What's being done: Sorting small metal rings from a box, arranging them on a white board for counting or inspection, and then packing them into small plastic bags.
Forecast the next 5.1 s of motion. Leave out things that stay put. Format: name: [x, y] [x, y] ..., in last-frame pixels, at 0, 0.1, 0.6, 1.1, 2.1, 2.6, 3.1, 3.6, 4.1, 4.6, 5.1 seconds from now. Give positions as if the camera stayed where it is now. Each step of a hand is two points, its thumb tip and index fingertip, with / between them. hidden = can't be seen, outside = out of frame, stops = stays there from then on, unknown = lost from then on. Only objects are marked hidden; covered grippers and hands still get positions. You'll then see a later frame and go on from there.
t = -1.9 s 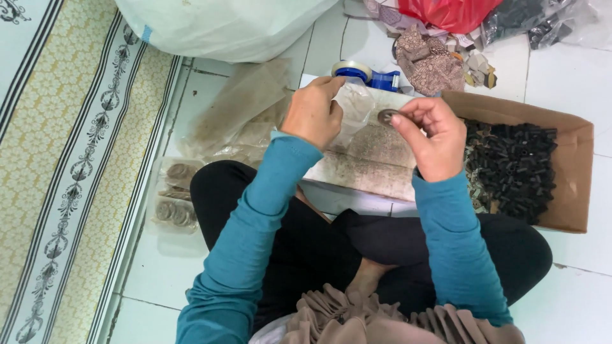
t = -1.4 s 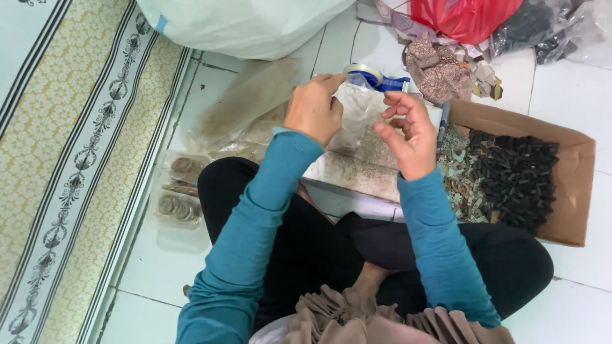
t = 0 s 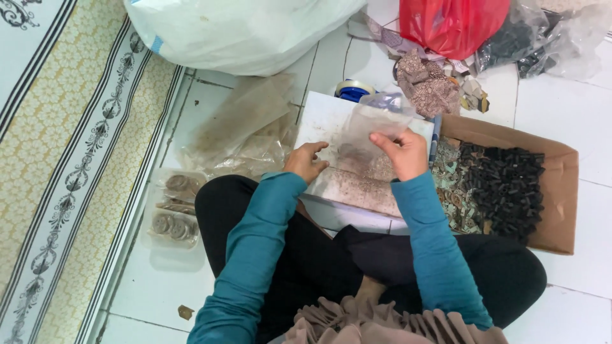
small clear plastic bag: [373, 134] [374, 132] [368, 134] [370, 129] [356, 170] [354, 169] [357, 168] [357, 167] [359, 157] [356, 152] [356, 149]
left hand: [325, 162]/[325, 142] [325, 163]/[325, 143] [329, 165]/[328, 139] [342, 167]/[340, 163] [335, 174]/[357, 164] [333, 199]/[346, 190] [335, 200]/[346, 191] [332, 203]/[346, 194] [346, 183]/[347, 182] [338, 158]/[336, 164] [356, 166]/[365, 157]
right hand: [369, 137]/[375, 134] [373, 135]/[377, 133] [367, 141]/[373, 138] [371, 140]/[375, 135] [371, 200]/[358, 190] [374, 199]/[359, 185] [356, 215]/[359, 198] [365, 210]/[360, 205] [367, 191]/[367, 182] [369, 156]/[368, 161] [366, 153]/[372, 157]

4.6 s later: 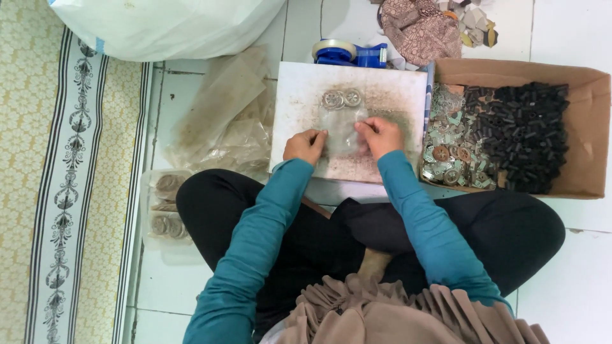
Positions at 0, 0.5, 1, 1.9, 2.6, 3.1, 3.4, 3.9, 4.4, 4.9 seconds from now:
left hand: [325, 132]/[325, 138] [345, 138]/[353, 127] [349, 146]/[348, 120] [346, 149]/[344, 122] [334, 155]/[336, 126] [342, 155]/[337, 145] [346, 156]/[340, 138] [341, 142]/[335, 133] [337, 115]/[328, 120] [342, 120]/[341, 118]
right hand: [357, 125]/[357, 130] [355, 121]/[363, 125] [358, 117]/[370, 111] [350, 130]/[350, 115] [347, 158]/[354, 119] [346, 165]/[350, 130] [353, 144]/[357, 138] [356, 141]/[362, 136] [365, 114]/[367, 117] [364, 116]/[365, 119]

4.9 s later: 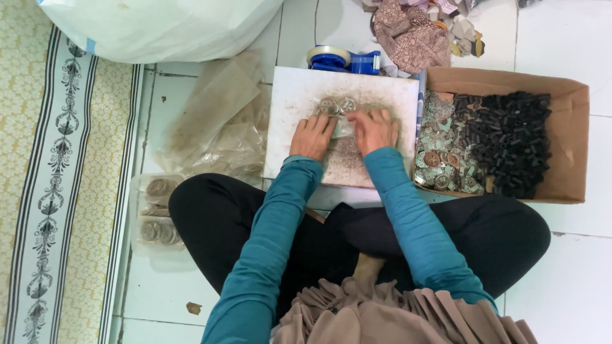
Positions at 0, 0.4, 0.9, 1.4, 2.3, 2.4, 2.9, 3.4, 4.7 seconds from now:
left hand: [335, 123]/[334, 121] [322, 132]/[332, 117] [326, 134]/[327, 127] [324, 132]/[323, 132] [325, 138]/[321, 136] [324, 137]/[318, 137] [319, 136]/[310, 139] [323, 138]/[328, 133] [319, 134]/[320, 131]
right hand: [356, 119]/[357, 123] [354, 124]/[348, 120] [343, 139]/[343, 128] [348, 133]/[350, 132] [351, 134]/[353, 130] [352, 132]/[355, 130] [356, 132]/[363, 131] [356, 134]/[352, 129] [358, 130]/[363, 126]

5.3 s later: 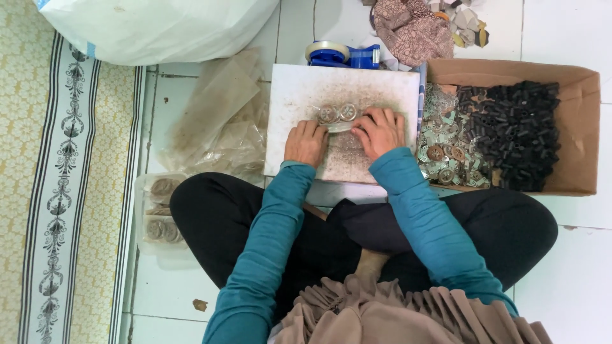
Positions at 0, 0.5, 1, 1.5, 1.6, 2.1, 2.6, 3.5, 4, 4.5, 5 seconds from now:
small clear plastic bag: [338, 118] [338, 121] [341, 119] [341, 118] [340, 114] [340, 109] [338, 110] [338, 109] stops
left hand: [327, 132]/[325, 130] [321, 130]/[320, 128] [330, 130]/[334, 128] [360, 150]/[339, 124] [360, 150]/[340, 121] [356, 145]/[338, 118] [351, 145]/[338, 118] [347, 144]/[339, 117] stops
right hand: [354, 129]/[357, 126] [355, 123]/[365, 124] [354, 123]/[365, 122] [354, 118]/[366, 121] [353, 113]/[365, 116] [380, 50]/[380, 47] [363, 56]/[368, 55] [367, 54]/[366, 55] [370, 53]/[371, 55] [374, 56]/[375, 54] [376, 57]/[384, 59]

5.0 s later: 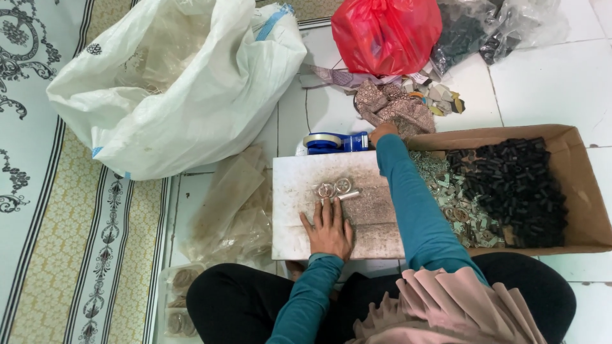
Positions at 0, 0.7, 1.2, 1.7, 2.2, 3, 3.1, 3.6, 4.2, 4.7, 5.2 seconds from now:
small clear plastic bag: [336, 189] [340, 190] [339, 190] [340, 190] [340, 190] [340, 190] [340, 190] [339, 188] [338, 188] [344, 188] [295, 213]
left hand: [346, 221]/[337, 197] [351, 221]/[341, 197] [352, 219]/[340, 197] [351, 220]/[339, 197] [352, 221]/[339, 197] [353, 224]/[339, 198] [353, 224]/[339, 198] [353, 223]/[342, 197] [352, 218]/[342, 196] [352, 214]/[343, 195] [300, 199]/[295, 193]
right hand: [369, 132]/[377, 131] [388, 116]/[386, 116] [394, 183]/[362, 185] [381, 182]/[350, 190] [377, 184]/[347, 193] [372, 184]/[343, 194] [372, 183]/[343, 192] [367, 180]/[343, 190] [342, 180]/[352, 173] [353, 176]/[359, 170] [292, 232]/[291, 229]

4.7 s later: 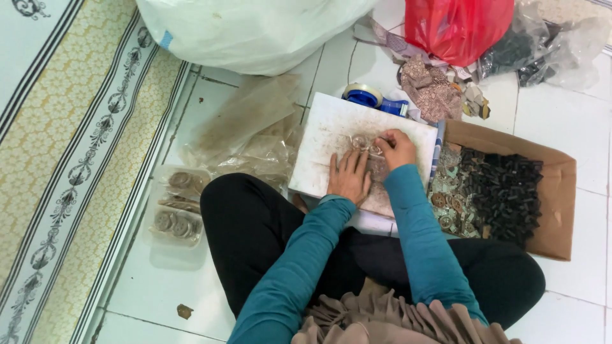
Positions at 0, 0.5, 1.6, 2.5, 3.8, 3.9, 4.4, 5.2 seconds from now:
small clear plastic bag: [367, 146] [328, 149] [187, 225] [174, 232] stops
pinkish-brown patterned cloth: [431, 90] [431, 90] [431, 90] [431, 90] [437, 79] [438, 82] [410, 143] [361, 157]
left hand: [369, 172]/[367, 151] [332, 139]/[320, 135] [173, 234]/[153, 236] [304, 149]/[300, 121] [392, 137]/[399, 129] [393, 135]/[399, 128] [378, 125]/[390, 123] [335, 141]/[342, 151]
right hand: [376, 138]/[382, 136] [329, 163]/[330, 159] [201, 221]/[185, 215] [332, 157]/[326, 146] [436, 91]/[430, 91] [439, 81]/[435, 79] [480, 141]/[458, 126] [382, 184]/[376, 188]

